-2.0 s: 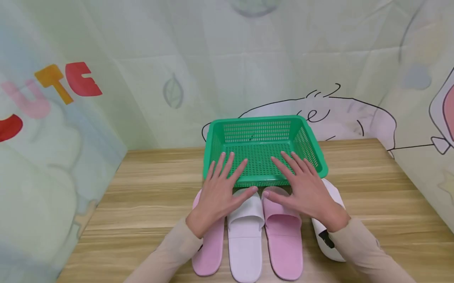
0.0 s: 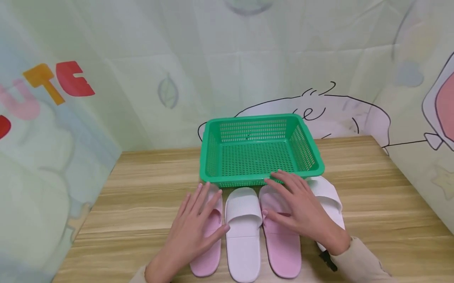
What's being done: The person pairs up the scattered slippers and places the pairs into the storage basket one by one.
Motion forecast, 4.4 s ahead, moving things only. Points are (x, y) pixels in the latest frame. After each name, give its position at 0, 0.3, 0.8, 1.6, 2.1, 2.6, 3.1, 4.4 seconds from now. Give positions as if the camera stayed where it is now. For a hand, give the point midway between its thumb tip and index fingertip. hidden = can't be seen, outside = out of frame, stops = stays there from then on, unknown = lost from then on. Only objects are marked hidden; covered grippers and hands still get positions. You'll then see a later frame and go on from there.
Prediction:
left hand: (217, 207) (214, 210) (212, 212) (211, 213) (201, 208) (196, 207) (188, 208) (192, 212)
right hand: (255, 194) (253, 199) (252, 206) (259, 211) stops

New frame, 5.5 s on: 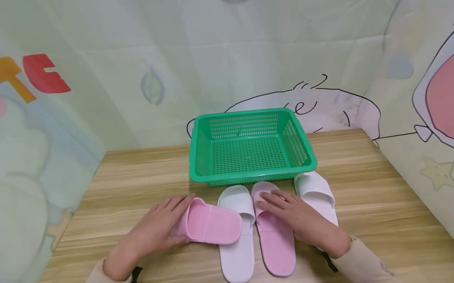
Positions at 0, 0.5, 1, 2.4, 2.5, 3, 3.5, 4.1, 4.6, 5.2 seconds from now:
pink slipper: (200, 222) (200, 220) (200, 220) (205, 216) (205, 216) (210, 216) (213, 218) (217, 219) (219, 219) (223, 218)
pink slipper: (275, 229) (275, 229) (272, 230) (266, 236) (266, 235) (266, 217) (264, 210) (256, 212) (250, 212) (249, 212)
left hand: (186, 215) (185, 214) (184, 214) (185, 214) (185, 213) (191, 214) (197, 215) (208, 213) (213, 211) (220, 217)
right hand: (266, 207) (260, 209) (270, 210) (267, 226) (269, 223) (270, 210) (267, 204) (258, 207) (252, 208) (247, 212)

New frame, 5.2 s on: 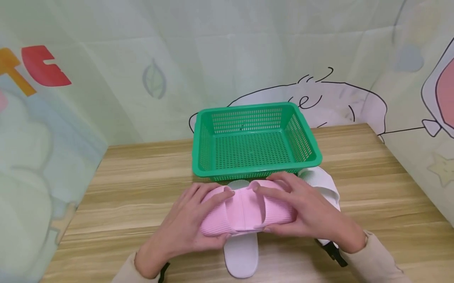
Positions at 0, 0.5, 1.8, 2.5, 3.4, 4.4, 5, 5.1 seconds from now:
pink slipper: (226, 214) (231, 213) (241, 209) (259, 203) (263, 179) (249, 142) (244, 137) (243, 137)
pink slipper: (253, 208) (254, 207) (261, 205) (276, 199) (281, 176) (263, 140) (258, 135) (257, 135)
left hand: (223, 213) (226, 214) (231, 203) (207, 188) (206, 186) unknown
right hand: (251, 208) (249, 211) (258, 208) (275, 202) (282, 179) (263, 142) (256, 137) (255, 136)

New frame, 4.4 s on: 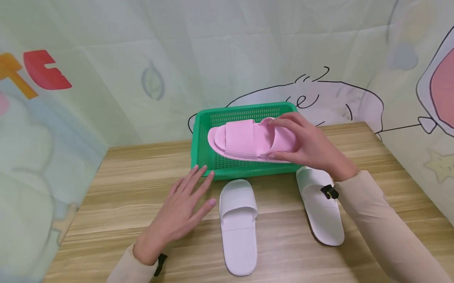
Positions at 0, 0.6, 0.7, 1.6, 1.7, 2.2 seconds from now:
pink slipper: (247, 141) (242, 137) (241, 137) (239, 132) (238, 131) (240, 125)
pink slipper: (261, 139) (256, 135) (255, 134) (250, 130) (249, 128) (250, 121)
right hand: (261, 142) (254, 136) (253, 136) (246, 129) (246, 128) (247, 121)

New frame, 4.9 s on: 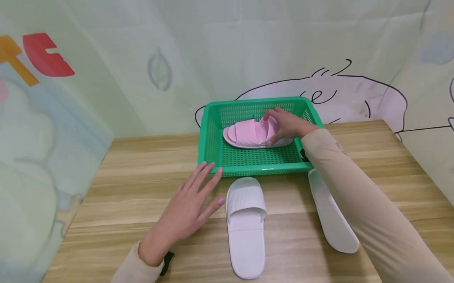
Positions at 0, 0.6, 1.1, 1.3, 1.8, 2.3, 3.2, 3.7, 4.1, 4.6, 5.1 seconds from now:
left hand: (215, 184) (218, 184) (218, 184) (217, 183) (218, 183) (219, 183) (219, 184) (220, 188) (228, 206) (235, 201) (224, 201)
right hand: (257, 133) (256, 129) (255, 122) (254, 115) (260, 124) (268, 159) (283, 181) stops

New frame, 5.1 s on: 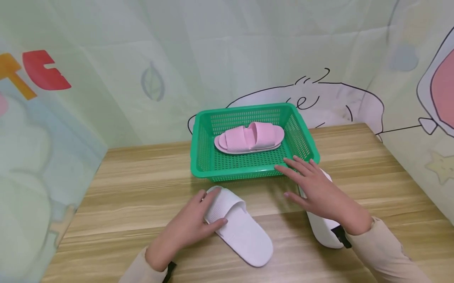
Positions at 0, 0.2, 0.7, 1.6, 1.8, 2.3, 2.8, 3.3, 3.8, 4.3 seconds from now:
white slipper: (236, 224) (233, 223) (230, 217) stops
white slipper: (319, 222) (319, 222) (319, 222) (319, 222) (319, 222) (319, 222) (319, 222) (320, 207) (319, 206) (307, 206)
left hand: (216, 203) (214, 204) (209, 207) (212, 213) stops

